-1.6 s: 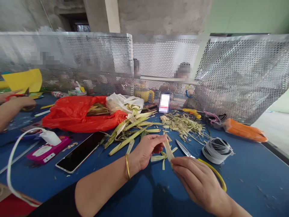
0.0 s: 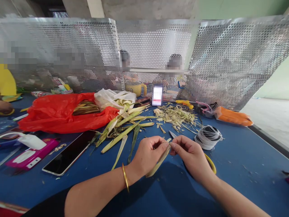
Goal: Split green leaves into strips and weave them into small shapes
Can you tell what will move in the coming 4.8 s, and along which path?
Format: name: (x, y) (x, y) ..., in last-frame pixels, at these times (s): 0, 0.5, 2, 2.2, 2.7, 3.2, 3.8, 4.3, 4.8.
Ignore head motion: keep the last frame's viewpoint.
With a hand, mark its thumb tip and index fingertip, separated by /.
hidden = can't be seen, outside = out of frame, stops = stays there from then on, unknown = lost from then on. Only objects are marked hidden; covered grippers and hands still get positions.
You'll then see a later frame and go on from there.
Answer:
pale green leaf strip: (159, 163) (157, 163) (145, 142) (149, 148) (163, 165) (170, 144) (160, 137) (158, 138) (164, 138)
left hand: (169, 144)/(168, 151) (171, 143)/(169, 152) (155, 125)/(155, 129) (163, 132)/(158, 134) (177, 161)/(172, 148) (172, 150)/(169, 156) (158, 129)/(156, 136) (169, 144)/(168, 148) (170, 144)/(166, 148)

